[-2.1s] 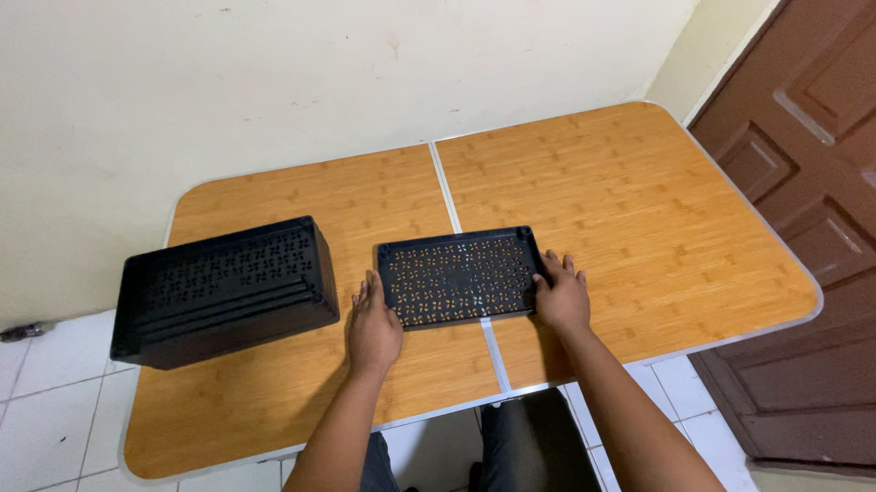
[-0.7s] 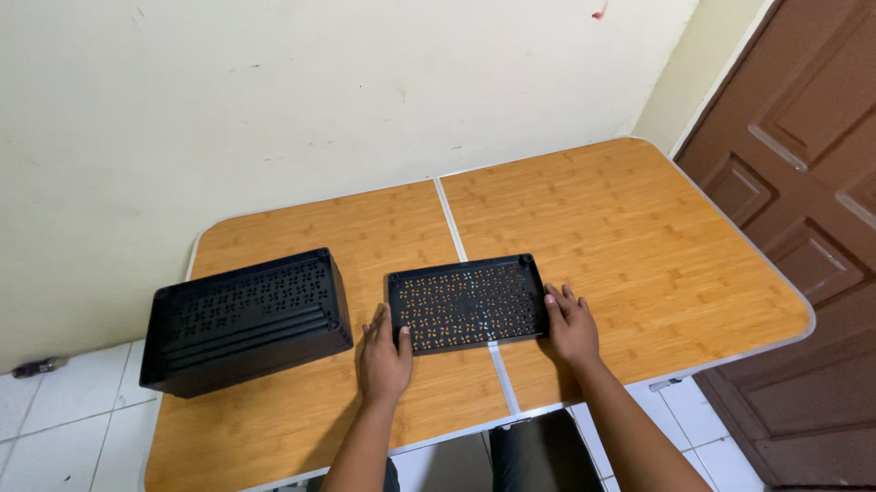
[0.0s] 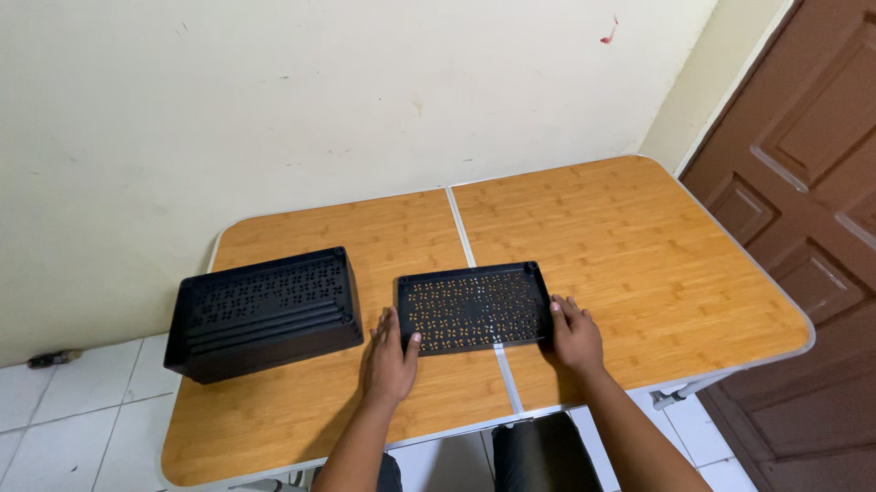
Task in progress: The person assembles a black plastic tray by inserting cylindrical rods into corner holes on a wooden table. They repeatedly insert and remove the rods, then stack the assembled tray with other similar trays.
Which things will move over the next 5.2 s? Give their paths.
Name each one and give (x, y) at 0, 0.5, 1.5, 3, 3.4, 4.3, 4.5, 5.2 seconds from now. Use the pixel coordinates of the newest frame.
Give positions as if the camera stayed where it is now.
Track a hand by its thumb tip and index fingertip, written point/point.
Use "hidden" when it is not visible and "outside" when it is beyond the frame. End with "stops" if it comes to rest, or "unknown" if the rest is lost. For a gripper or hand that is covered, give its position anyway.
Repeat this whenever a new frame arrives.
black cylindrical rod: (263, 320) (263, 320) (263, 320) (334, 259) (399, 275) (405, 321) (405, 321) (404, 335)
left hand: (416, 334)/(388, 306) (361, 325)/(348, 288) (178, 355)/(175, 340) (280, 271)/(269, 250) (401, 291)/(401, 282) (404, 323)/(405, 314) (402, 324)/(402, 313) (402, 336)/(403, 324)
right hand: (554, 304)/(553, 295) (515, 261)/(521, 249) (309, 306)/(305, 292) (404, 277)/(394, 263) (421, 322)/(420, 308) (415, 348)/(419, 335) (412, 356)/(420, 342) (415, 365)/(418, 350)

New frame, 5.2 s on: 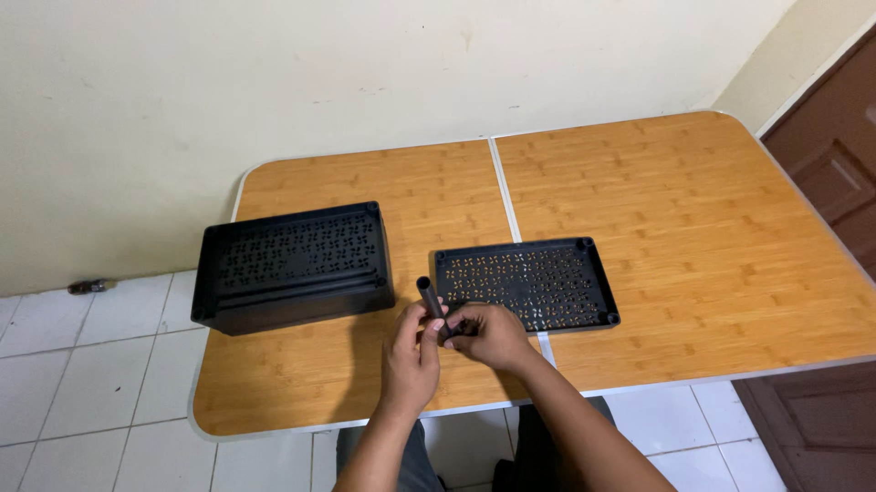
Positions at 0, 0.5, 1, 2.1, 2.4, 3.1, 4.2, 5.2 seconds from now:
left hand: (437, 319)/(439, 305) (441, 321)/(443, 308) (443, 318)/(448, 309) (466, 290)/(449, 307) (463, 285)/(449, 307) (467, 287)/(447, 311) (470, 305)/(441, 314) (476, 292)/(445, 315)

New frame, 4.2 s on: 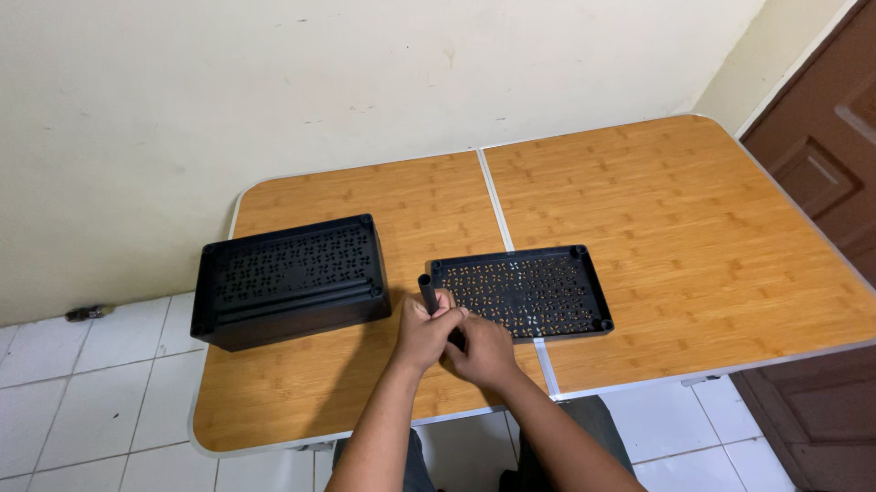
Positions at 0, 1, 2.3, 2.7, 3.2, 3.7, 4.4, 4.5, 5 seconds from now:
left hand: (463, 311)/(435, 321) (467, 298)/(438, 323) (456, 295)/(443, 315) (458, 296)/(436, 317) (452, 301)/(433, 314) (457, 299)/(438, 314) (456, 295)/(436, 322) (455, 294)/(435, 322) (454, 307)/(427, 320)

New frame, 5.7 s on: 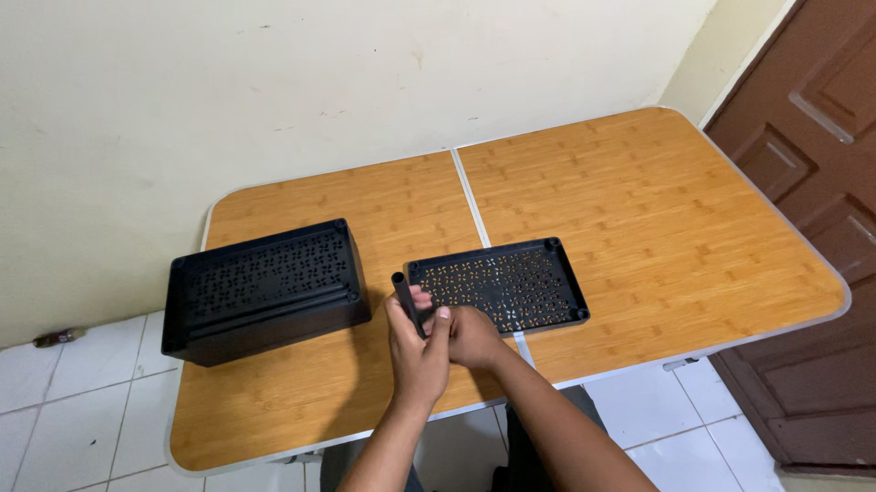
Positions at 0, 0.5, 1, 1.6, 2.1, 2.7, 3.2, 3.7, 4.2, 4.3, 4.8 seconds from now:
black cylindrical rod: (412, 309) (411, 313) (413, 314) (420, 317) (424, 320) (427, 322) (425, 324) (427, 329) (427, 325) stops
left hand: (443, 310)/(420, 295) (438, 299)/(421, 322) (440, 299)/(420, 326) (445, 303)/(428, 327) (444, 300)/(429, 330) (453, 313)/(436, 337) (439, 304)/(432, 308) (446, 315)/(440, 329) (447, 309)/(436, 338) (449, 313)/(435, 338) (446, 304)/(440, 329)
right hand: (432, 344)/(429, 336) (430, 341)/(432, 335) (425, 353)/(431, 338) (428, 359)/(436, 342) (437, 357)/(435, 339) stops

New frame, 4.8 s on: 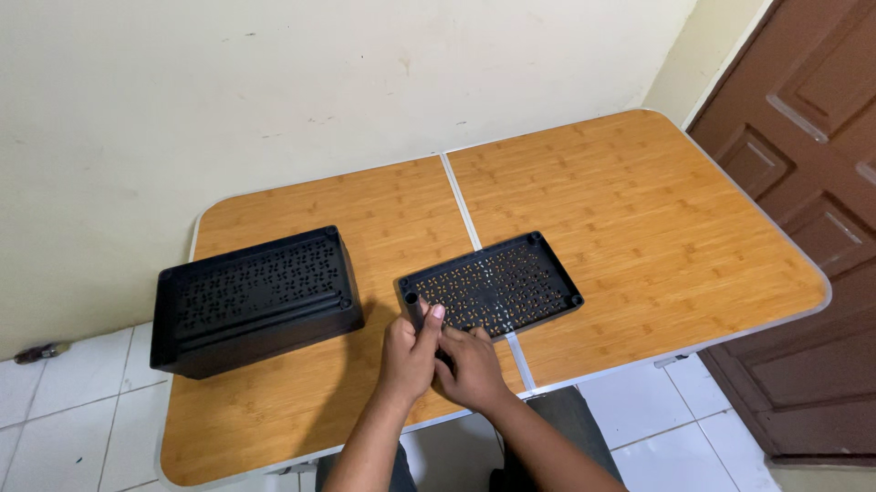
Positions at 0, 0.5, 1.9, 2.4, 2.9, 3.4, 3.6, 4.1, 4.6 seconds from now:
left hand: (439, 309)/(434, 334) (437, 322)/(442, 328) (429, 312)/(427, 314) (441, 313)/(428, 342) (434, 320)/(418, 338) (437, 316)/(430, 340) (434, 320)/(426, 332) (446, 326)/(434, 336) (441, 320)/(429, 350)

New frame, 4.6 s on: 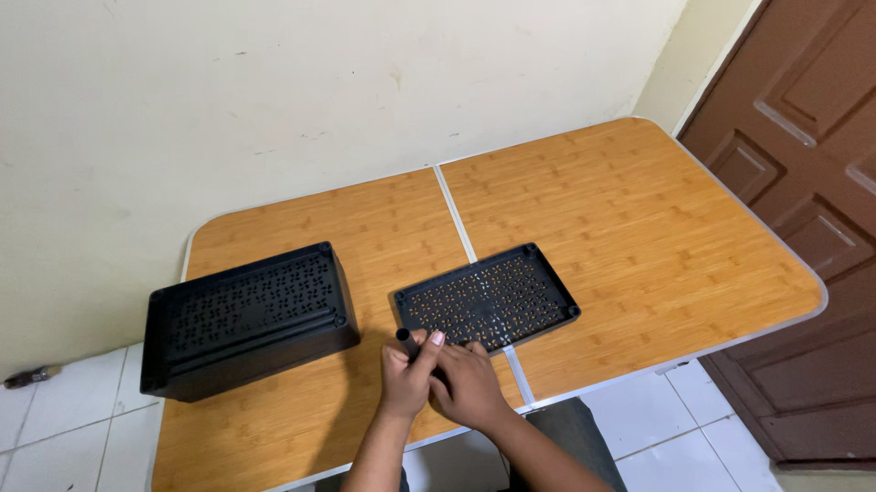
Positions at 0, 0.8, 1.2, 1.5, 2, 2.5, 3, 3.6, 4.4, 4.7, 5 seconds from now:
black perforated plastic tray: (486, 303) (488, 306) (487, 304) (486, 303) (485, 304) (486, 306) (488, 306) (488, 307) (485, 315) (484, 322) (480, 321)
black cylindrical rod: (416, 354) (413, 351) (417, 358) (416, 350) (412, 345) (415, 346) (418, 353) (417, 348) (427, 362) (446, 376) (473, 374)
left hand: (439, 335)/(428, 367) (426, 341)/(429, 336) (438, 342)/(426, 364) (437, 334)/(422, 357) (436, 332)/(417, 357) (436, 323)/(429, 350) (437, 339)/(435, 352) (443, 333)/(422, 358) (409, 324)/(413, 321) (394, 372)/(408, 350) (405, 383)/(417, 363)
right hand: (432, 381)/(429, 362) (428, 379)/(432, 367) (432, 378)/(427, 364) (431, 378)/(427, 362) (421, 382)/(431, 366) (424, 384)/(431, 363) (431, 386)/(428, 366) (418, 391)/(433, 373) (428, 406)/(440, 396) (448, 419)/(454, 409) (474, 416)/(475, 406)

